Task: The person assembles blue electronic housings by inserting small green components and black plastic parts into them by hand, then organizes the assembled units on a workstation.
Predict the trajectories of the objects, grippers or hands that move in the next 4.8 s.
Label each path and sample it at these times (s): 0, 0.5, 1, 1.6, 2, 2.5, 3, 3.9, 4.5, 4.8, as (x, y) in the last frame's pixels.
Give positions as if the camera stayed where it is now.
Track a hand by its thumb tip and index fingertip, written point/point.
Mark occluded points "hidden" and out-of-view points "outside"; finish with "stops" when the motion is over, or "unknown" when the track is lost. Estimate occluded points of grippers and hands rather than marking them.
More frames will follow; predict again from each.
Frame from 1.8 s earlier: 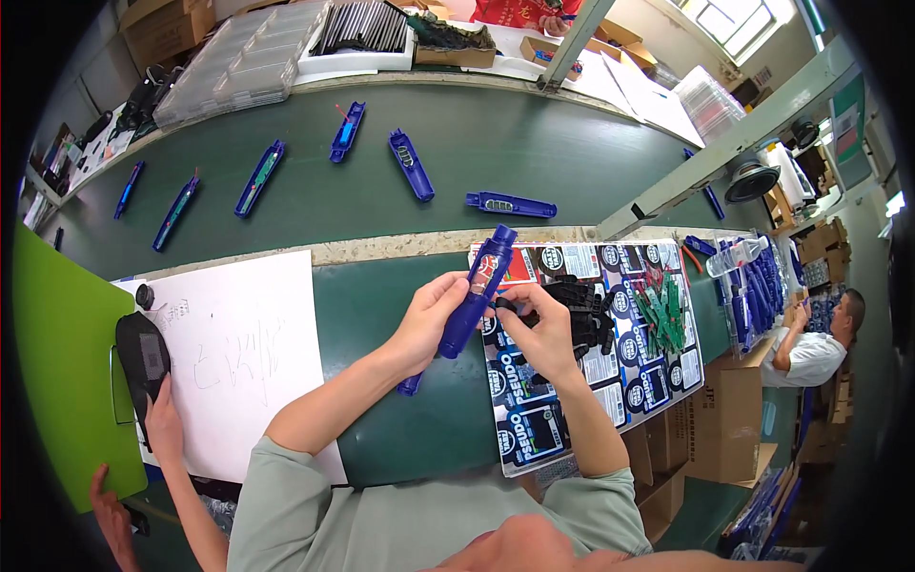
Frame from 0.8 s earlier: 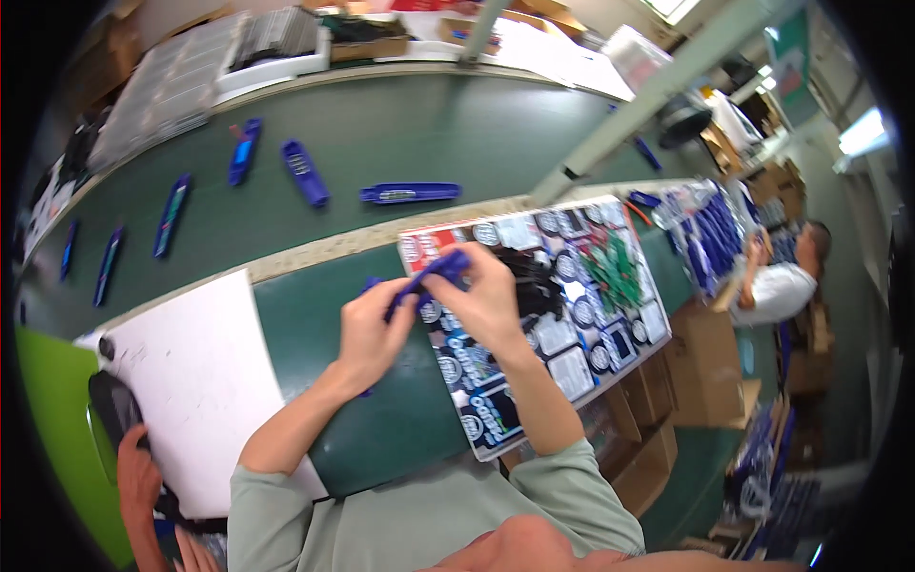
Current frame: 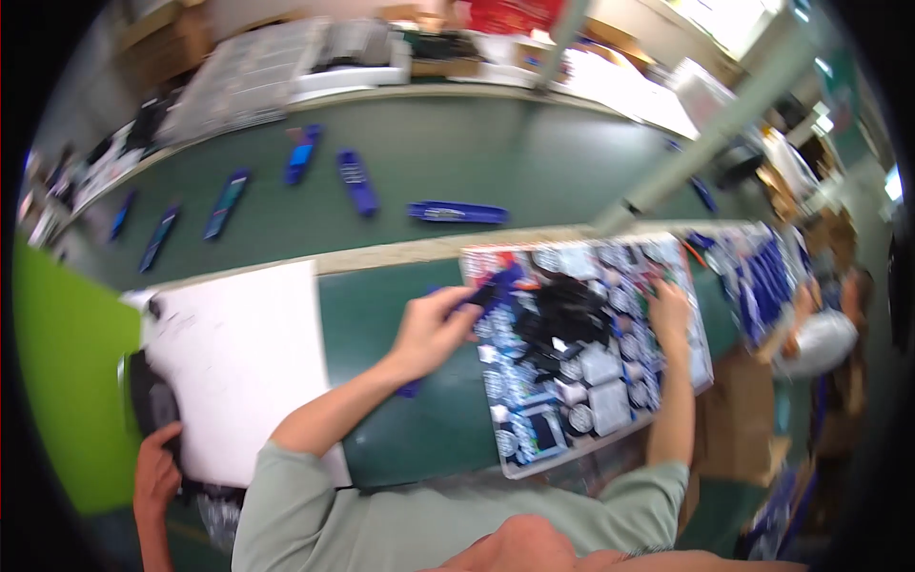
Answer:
blue plastic housing: (483, 296) (444, 295) (441, 291) (443, 291) (449, 302) (376, 191) (342, 151) (310, 171) stops
blue plastic housing: (357, 183) (357, 183) (357, 183) (357, 183) (357, 183) (357, 183) (357, 183) (345, 234) (481, 312) (486, 299)
green circuit board: hidden (557, 314) (436, 316) (435, 310) (448, 299) (375, 183) (344, 148) (311, 169) stops
black oval plastic insert: (488, 292) (473, 279) (475, 271) (476, 270) hidden hidden hidden hidden hidden hidden
black oval plastic insert: hidden hidden hidden hidden hidden hidden hidden (566, 294) (487, 299) (486, 302)
left hand: (473, 310)/(480, 296) (467, 295)/(479, 283) (454, 277)/(475, 265) (454, 277)/(474, 264) (462, 283)/(484, 272) (402, 198)/(407, 178) (345, 159)/(339, 154) (346, 206)/(345, 195) (479, 326)/(493, 272) (481, 314)/(492, 279)
right hand: (652, 297)/(656, 287) (601, 291)/(604, 269) (488, 290)/(500, 268) (485, 289)/(491, 270) (486, 280)/(493, 261) (525, 282)/(544, 249) (601, 324)/(607, 309) (569, 298)/(569, 288) (498, 297)/(502, 284) (497, 296)/(520, 273)

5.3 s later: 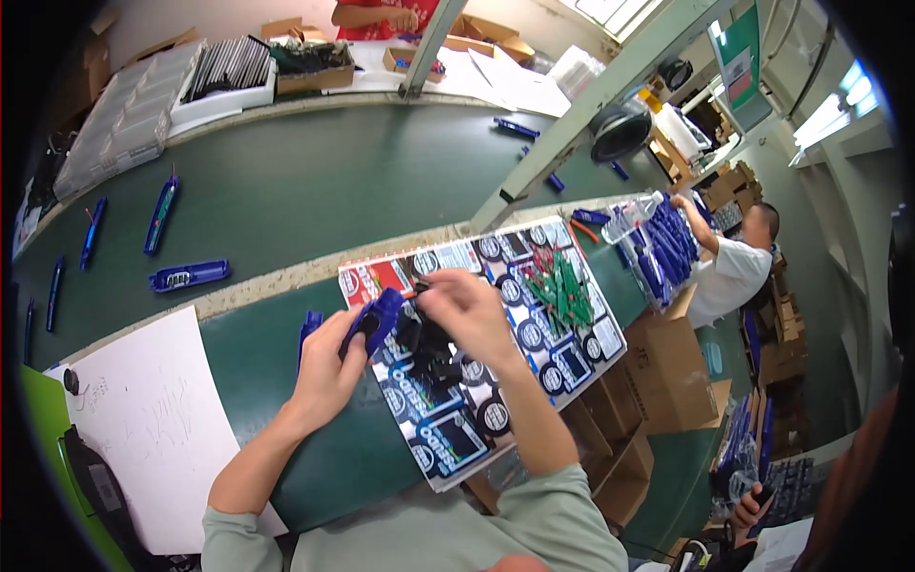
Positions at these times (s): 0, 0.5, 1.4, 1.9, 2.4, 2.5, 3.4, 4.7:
blue plastic housing: (369, 325) (367, 316) (368, 316) (353, 321) (352, 315) (354, 313) (357, 312) (356, 320)
green circuit board: hidden hidden (554, 288) (413, 327) (363, 330) (360, 330) (354, 332) (349, 342)
black oval plastic insert: (367, 326) (366, 312) (366, 314) (350, 304) stops
left hand: (358, 336)/(372, 308) (357, 328)/(369, 299) (361, 325)/(371, 295) (351, 309)/(360, 288) (345, 311)/(353, 280) (344, 307)/(354, 278) (349, 309)/(358, 279) (343, 300)/(367, 290)
right hand: (432, 296)/(435, 276) (571, 277)/(579, 271) (556, 279)/(560, 273) (416, 319)/(421, 310) (370, 328)/(370, 299) (370, 325)/(369, 295) (366, 324)/(367, 299) (362, 320)/(362, 300)

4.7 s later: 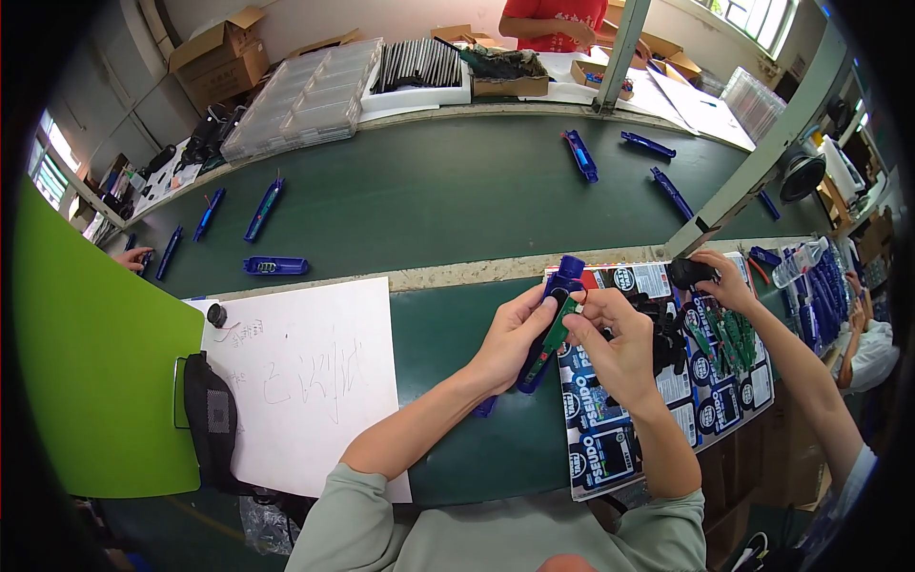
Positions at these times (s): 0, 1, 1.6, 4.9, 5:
blue plastic housing: (550, 320) (564, 322) (415, 179) (318, 211) (318, 211)
blue plastic housing: (672, 193) (672, 193) (672, 193) (566, 322) (583, 322)
green circuit board: (552, 337) (568, 322) (417, 177) (322, 209) (322, 209)
left hand: (552, 297)/(574, 293) (565, 318)/(574, 288) (414, 193)/(415, 180) (520, 350)/(526, 333) (522, 352)/(528, 333)
right hand: (569, 319)/(572, 300) (575, 318)/(606, 272) (670, 328)/(681, 307) (546, 335)/(562, 303) (557, 336)/(572, 302)

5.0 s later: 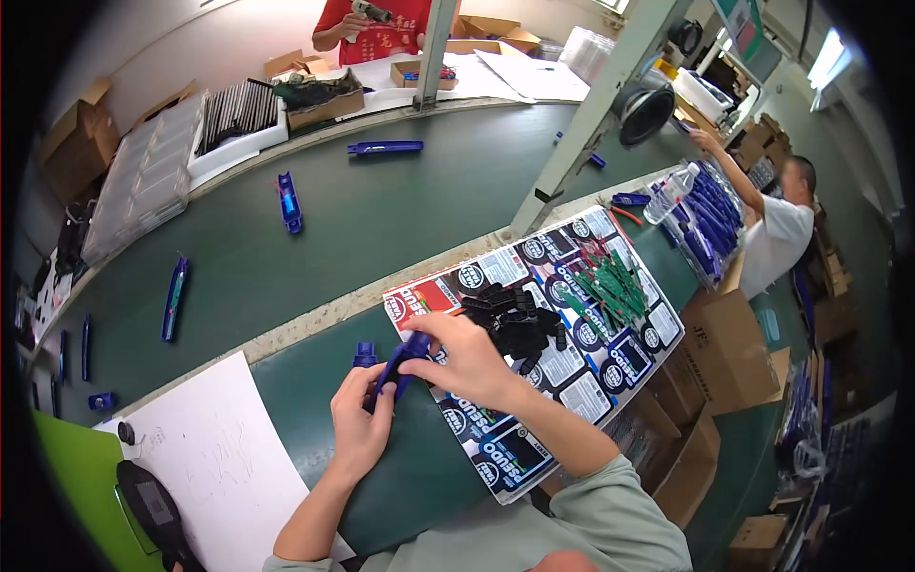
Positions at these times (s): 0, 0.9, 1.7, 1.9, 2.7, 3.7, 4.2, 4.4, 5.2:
blue plastic housing: (396, 368) (350, 384) (318, 383) (315, 384) (332, 394) (224, 252) (219, 253) stops
blue plastic housing: (386, 147) (386, 147) (386, 147) (386, 147) (386, 147) (386, 147) (386, 147) (302, 187) (383, 336)
green circuit board: hidden (538, 302) (355, 398) (355, 398) (333, 387) (217, 250) stops
left hand: (388, 386)/(387, 366) (384, 376)/(382, 350) (364, 363)/(378, 341) (362, 360)/(376, 339) (389, 378)/(380, 342) (262, 254)/(260, 236) (267, 208)/(259, 199) (306, 183)/(293, 186) (382, 338)/(382, 306)
right hand: (412, 362)/(416, 324) (555, 286)/(551, 255) (404, 375)/(401, 351) (404, 370)/(400, 349) (392, 354)/(406, 312) (484, 327)/(482, 305) (490, 329)/(489, 316) (489, 326)/(491, 313) (504, 314)/(504, 298)

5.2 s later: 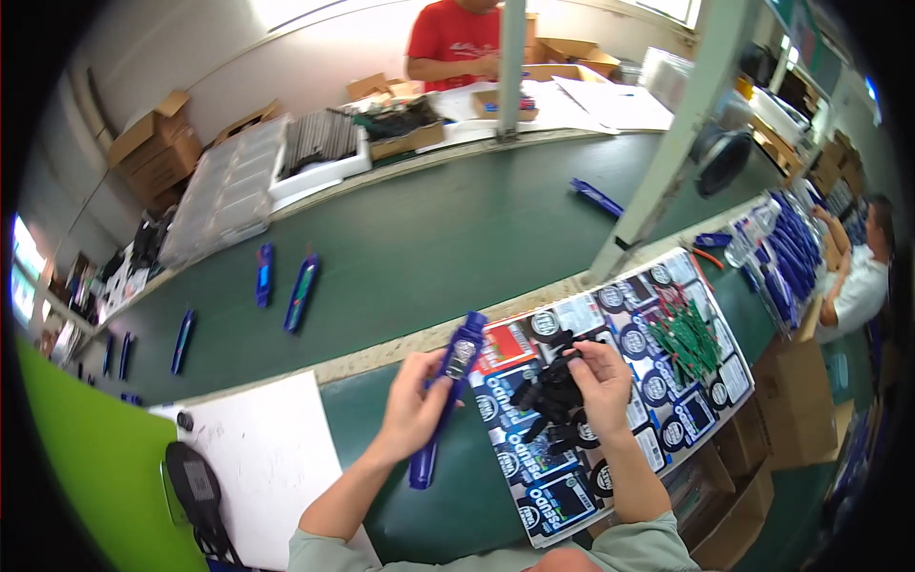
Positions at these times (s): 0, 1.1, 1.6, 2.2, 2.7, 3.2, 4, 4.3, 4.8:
blue plastic housing: (453, 369) (482, 407) (426, 397) (417, 399) (414, 398) (424, 400) (408, 400) (416, 408) (410, 411)
green circuit board: hidden hidden hidden hidden (677, 340) (511, 405) (417, 419) (408, 414) (405, 411)
black oval plastic insert: (570, 357) hidden (448, 371) (439, 366) (444, 369) (468, 371) (463, 369) hidden hidden
left hand: (447, 377)/(450, 346) (476, 415)/(477, 397) (446, 387)/(449, 364) (435, 382)/(438, 357) (441, 384)/(445, 359) (464, 386)/(473, 362) (441, 376)/(463, 353) (449, 380)/(474, 361) (467, 395)/(467, 359)
right hand: (572, 363)/(574, 347) (494, 398)/(501, 381) (657, 361)/(660, 355) (677, 340)/(680, 332) (687, 338)/(688, 324) (554, 375)/(564, 350) (476, 388)/(475, 373) (471, 383)/(468, 364) (471, 373)/(493, 334)

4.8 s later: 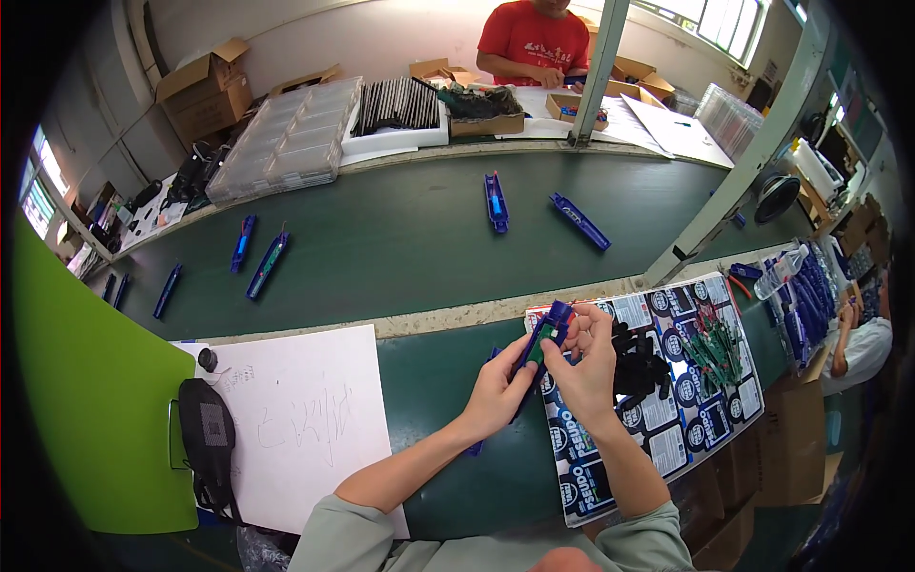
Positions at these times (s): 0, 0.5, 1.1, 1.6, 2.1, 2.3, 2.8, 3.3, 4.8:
blue plastic housing: (538, 350) (413, 240) (374, 237) stops
blue plastic housing: (579, 220) (579, 220) (579, 220) (563, 217) (578, 302) (549, 322) (568, 332) (583, 358) (535, 347)
green circuit board: (539, 347) (413, 233) (376, 235) stops
black oval plastic insert: hidden hidden hidden (622, 365) (594, 334) (544, 330) (543, 343) (542, 355) (545, 340)
left hand: (534, 364)/(538, 331) (396, 245)/(395, 227) (428, 217)/(428, 200) (557, 233)/(542, 222) (530, 321)/(532, 290) (524, 346)/(528, 318) (537, 355)/(538, 342) (535, 365)/(547, 353) (531, 334)/(552, 331)
right hand: (546, 342)/(573, 309) (589, 359)/(593, 346) (590, 375)/(586, 364) (623, 375)/(627, 360) (602, 333)/(607, 323) (561, 324)/(567, 313) (562, 331)/(582, 305) (628, 329)/(629, 318) (567, 360)/(573, 340)

